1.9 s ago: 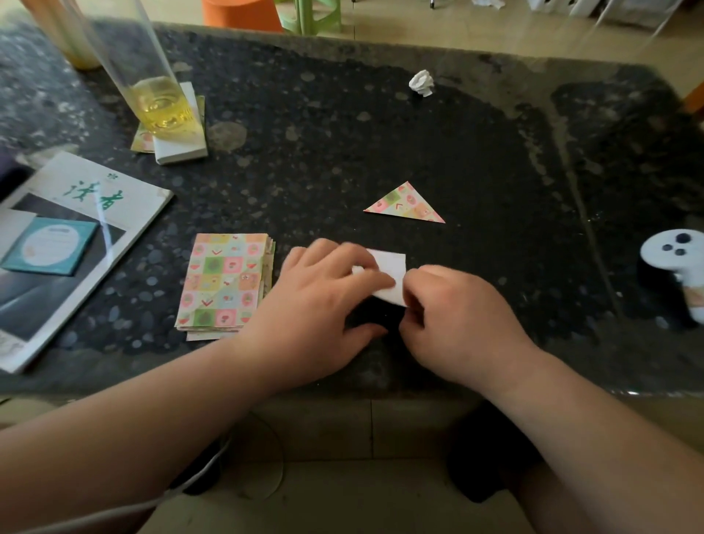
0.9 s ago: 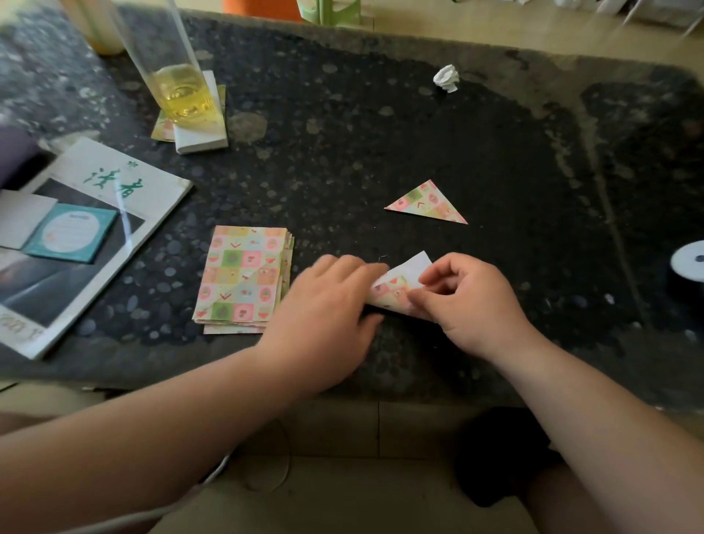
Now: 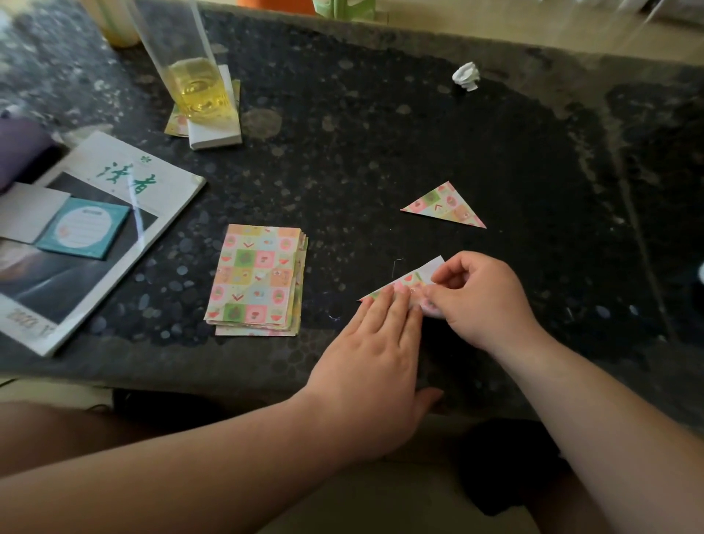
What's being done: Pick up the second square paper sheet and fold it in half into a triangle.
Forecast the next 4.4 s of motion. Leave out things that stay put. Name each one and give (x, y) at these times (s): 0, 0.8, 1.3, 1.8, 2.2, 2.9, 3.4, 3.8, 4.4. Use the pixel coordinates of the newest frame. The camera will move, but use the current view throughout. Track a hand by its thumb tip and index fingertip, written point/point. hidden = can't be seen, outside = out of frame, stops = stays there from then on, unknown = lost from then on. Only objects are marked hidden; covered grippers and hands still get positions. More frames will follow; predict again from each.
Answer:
left hand: (443, 376)/(419, 288) (442, 382)/(412, 294) (441, 382)/(409, 295) (440, 380)/(410, 295) (439, 379)/(411, 295) (437, 381)/(404, 300) (439, 378)/(409, 293) (440, 378)/(411, 292) (441, 377)/(414, 290)

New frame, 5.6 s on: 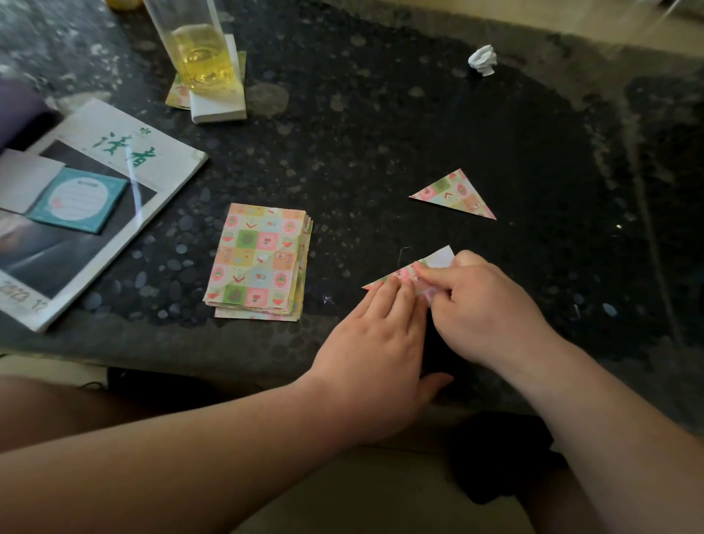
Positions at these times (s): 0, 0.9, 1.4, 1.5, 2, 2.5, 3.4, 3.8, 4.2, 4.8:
patterned origami paper sheet with white back: (421, 276) (426, 279) (426, 280) (425, 279) (426, 283) (431, 284) (429, 280) (435, 286) stops
left hand: (452, 367)/(424, 282) (447, 380)/(404, 275) (457, 378)/(423, 276) (466, 384)/(433, 282) (477, 425)/(461, 300) (479, 417)/(434, 289) (450, 380)/(439, 296) (452, 377)/(441, 295) (453, 375)/(441, 297) (420, 293)/(419, 295)
right hand: (429, 276)/(412, 258) (444, 281)/(416, 254) (440, 283)/(414, 258) (437, 283)/(413, 259) (461, 279)/(413, 264) (452, 287)/(416, 260) (434, 301)/(434, 307) (470, 320)/(468, 324) (432, 316)/(457, 322) (434, 307)/(442, 322)

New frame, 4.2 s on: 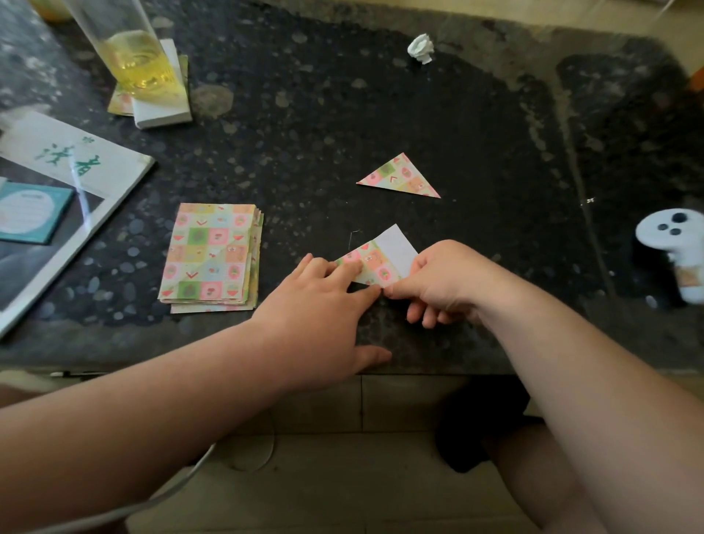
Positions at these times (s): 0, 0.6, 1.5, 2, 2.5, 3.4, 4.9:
patterned origami paper sheet with white back: (382, 262) (381, 260) (379, 262) (374, 261) (385, 255) (356, 246) (342, 251)
left hand: (399, 341)/(388, 273) (367, 270)/(368, 274) (334, 272)/(326, 277) (299, 243)/(291, 259) (354, 267)/(351, 258) (345, 257)/(355, 253) (323, 319)/(335, 288)
right hand: (383, 292)/(406, 295) (384, 284)/(393, 297) (382, 284)/(395, 295) (383, 284)/(396, 293) (415, 239)/(433, 217) (399, 254)/(402, 215) (353, 278)/(364, 286)

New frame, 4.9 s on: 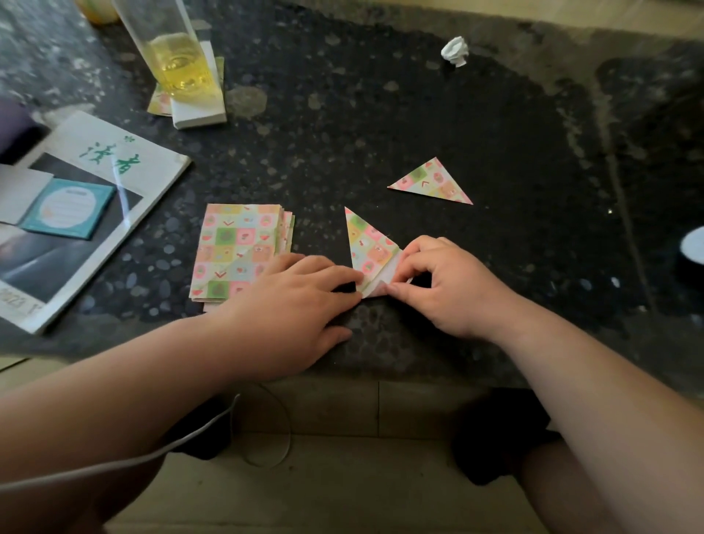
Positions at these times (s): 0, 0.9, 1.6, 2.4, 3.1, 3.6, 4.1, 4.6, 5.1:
left hand: (355, 325)/(365, 293) (377, 363)/(357, 294) (376, 367)/(354, 296) (381, 371)/(358, 297) (385, 369)/(361, 292) (382, 371)/(363, 294) (384, 371)/(363, 291) (388, 371)/(362, 289) (399, 369)/(375, 279)

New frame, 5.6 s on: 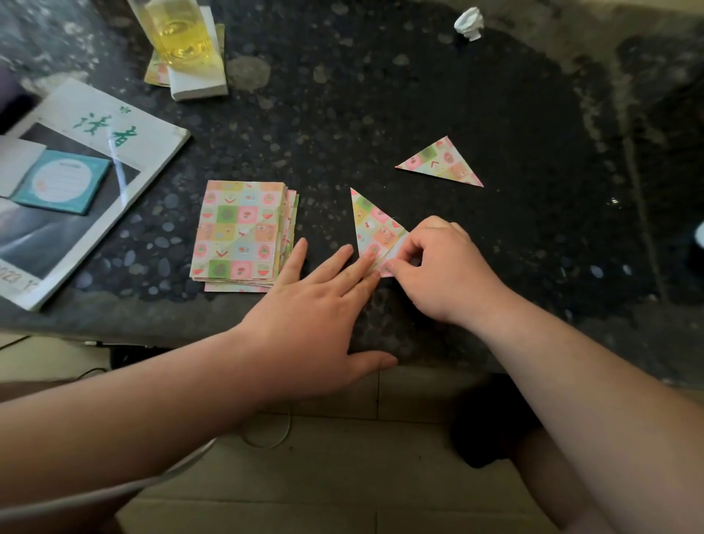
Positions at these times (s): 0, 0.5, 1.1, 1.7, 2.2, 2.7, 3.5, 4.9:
left hand: (399, 352)/(384, 255) (392, 349)/(383, 255) (389, 349)/(379, 254) (393, 351)/(385, 258) (395, 358)/(389, 262) (387, 364)/(385, 257) (394, 370)/(390, 254) (395, 362)/(392, 254)
right hand: (385, 257)/(398, 269) (383, 258)/(397, 269) (386, 257)/(396, 269) (383, 258)/(395, 268) (382, 259)/(395, 269) (381, 259)/(396, 270) (380, 260)/(399, 262) (410, 220)/(435, 219)

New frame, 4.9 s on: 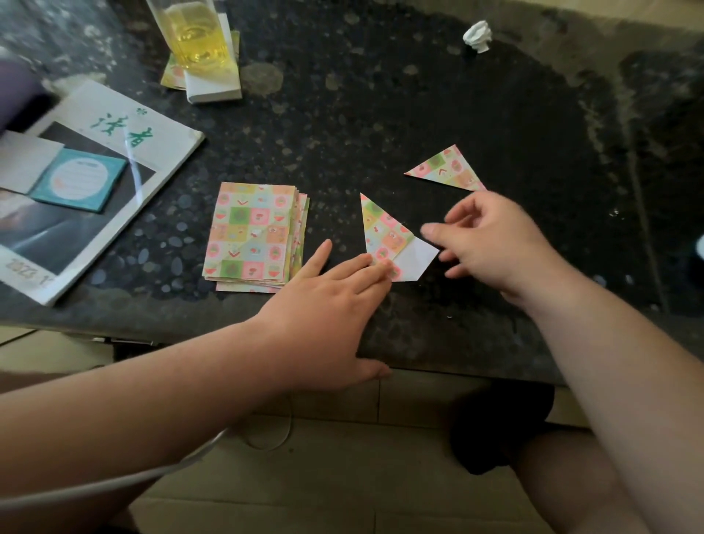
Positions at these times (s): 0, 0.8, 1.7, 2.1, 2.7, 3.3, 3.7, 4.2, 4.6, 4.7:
patterned origami paper sheet with white back: (394, 244) (418, 253) (411, 270) stops
left hand: (403, 364)/(400, 258) (377, 270)/(386, 259) (380, 277)/(379, 280) (379, 266)/(373, 278) (403, 382)/(395, 294) (416, 381)/(404, 289) (432, 387)/(430, 301) (434, 391)/(427, 298) (424, 394)/(425, 320) (418, 366)/(415, 318)
right hand: (418, 226)/(443, 226) (424, 266)/(442, 232) (414, 286)/(409, 266) (411, 266)/(424, 221) (406, 258)/(417, 232) (424, 262)/(420, 241) (424, 263)/(418, 242) (425, 261)/(413, 250) stops

